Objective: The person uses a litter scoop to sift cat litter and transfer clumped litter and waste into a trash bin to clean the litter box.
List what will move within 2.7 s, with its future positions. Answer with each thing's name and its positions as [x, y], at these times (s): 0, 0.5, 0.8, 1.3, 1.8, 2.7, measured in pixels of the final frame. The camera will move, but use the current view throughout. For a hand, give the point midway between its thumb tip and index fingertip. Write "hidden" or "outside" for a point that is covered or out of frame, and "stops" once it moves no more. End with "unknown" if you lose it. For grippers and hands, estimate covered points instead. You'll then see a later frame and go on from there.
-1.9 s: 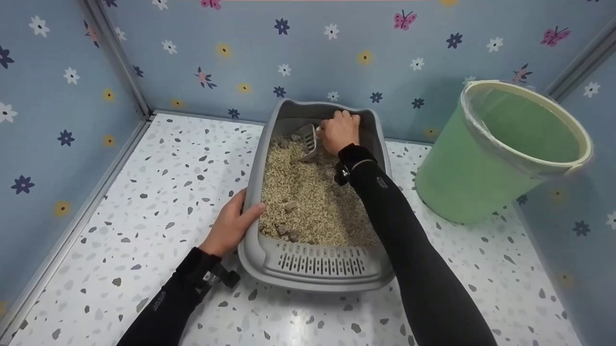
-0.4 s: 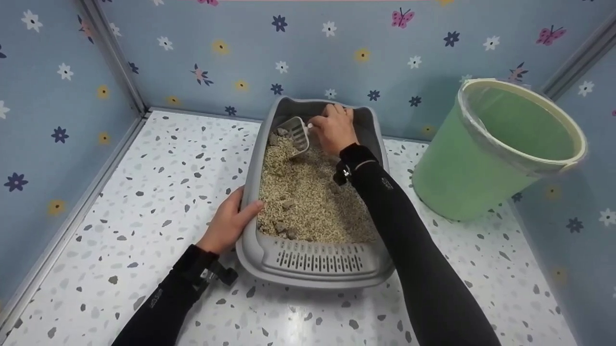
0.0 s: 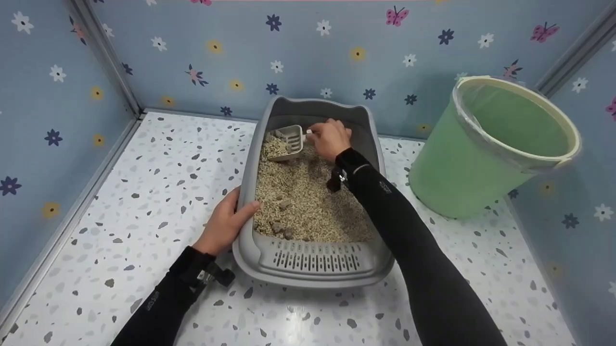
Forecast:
beige slotted litter scoop: [290, 141] [287, 147] [286, 155] [290, 146] [306, 134] [334, 155]
gray litter clumps: hidden [276, 141] [274, 148] [279, 140] [300, 126] [332, 147]
right hand: [300, 130] [301, 138] [301, 150] [309, 145] [329, 142] [355, 173]

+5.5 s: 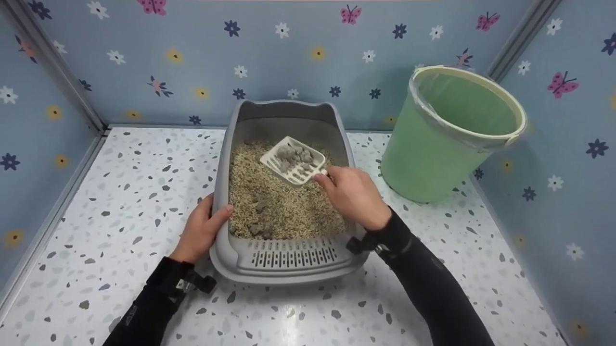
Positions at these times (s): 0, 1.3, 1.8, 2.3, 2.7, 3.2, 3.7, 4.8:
beige slotted litter scoop: hidden [291, 160] [297, 163] [300, 177] [298, 168] [318, 150] [377, 103] [456, 86]
gray litter clumps: hidden [296, 161] [299, 163] [301, 178] [299, 168] [319, 151] [377, 103] [457, 88]

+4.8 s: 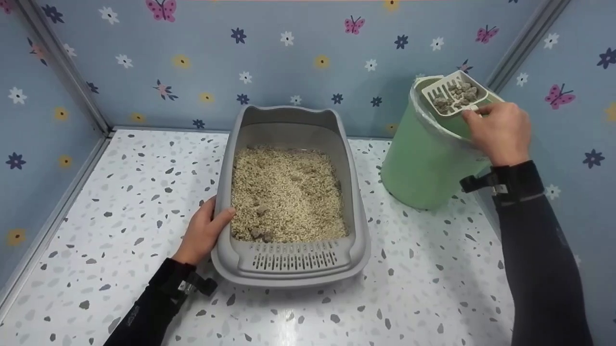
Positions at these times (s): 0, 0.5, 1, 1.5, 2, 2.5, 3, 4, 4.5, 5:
beige slotted litter scoop: [455, 95] [454, 101] [457, 99] [447, 89] [323, 131] [271, 145] [255, 149] [260, 188] [288, 145] [292, 152]
right hand: [459, 111] [462, 116] [474, 117] [461, 111] [340, 142] [284, 149] [263, 154] [276, 184] [306, 142] [303, 147]

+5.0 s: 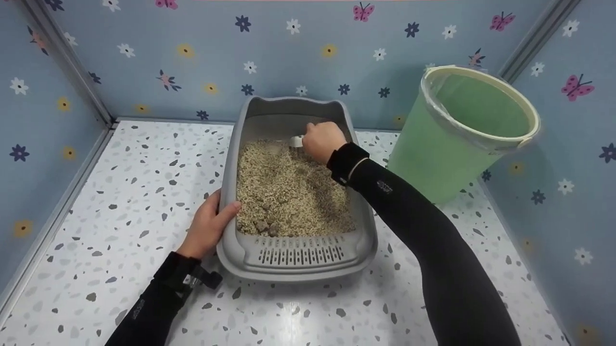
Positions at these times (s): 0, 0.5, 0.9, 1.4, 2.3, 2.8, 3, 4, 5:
beige slotted litter scoop: [297, 144] [303, 168] [292, 184] [301, 138] [329, 181] [335, 198] [318, 199] [316, 179] [292, 188]
right hand: [309, 139] [308, 156] [297, 164] [317, 131] [331, 158] [317, 164] [306, 159] [310, 151] [280, 161]

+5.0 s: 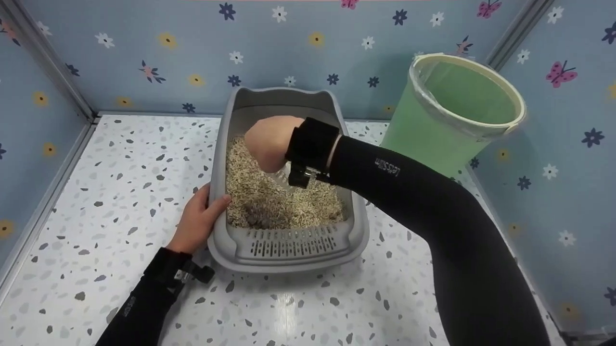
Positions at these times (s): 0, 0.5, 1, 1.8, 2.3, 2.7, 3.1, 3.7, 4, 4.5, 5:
beige slotted litter scoop: [282, 180] [314, 197] [340, 211] [302, 184] [309, 200] [317, 198] [315, 198] [305, 155] [306, 160] [282, 150] [290, 159]
right hand: [269, 152] [314, 162] [313, 177] [297, 161] [327, 178] [332, 183] [331, 180] [320, 151] [322, 152] [291, 159] [297, 179]

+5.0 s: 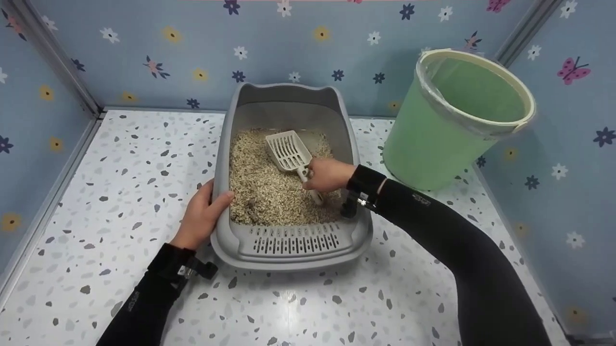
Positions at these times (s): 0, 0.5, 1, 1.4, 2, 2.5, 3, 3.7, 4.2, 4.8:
beige slotted litter scoop: [292, 157] [323, 173] stops
left hand: [224, 180] [221, 188] [225, 222] [212, 206] [209, 223] [209, 211] [192, 190] [197, 201] [175, 183] [181, 185]
right hand: [300, 176] [343, 121] [335, 135] [345, 153] [365, 132] [365, 147] [374, 155] [367, 149] [371, 172] [366, 178]

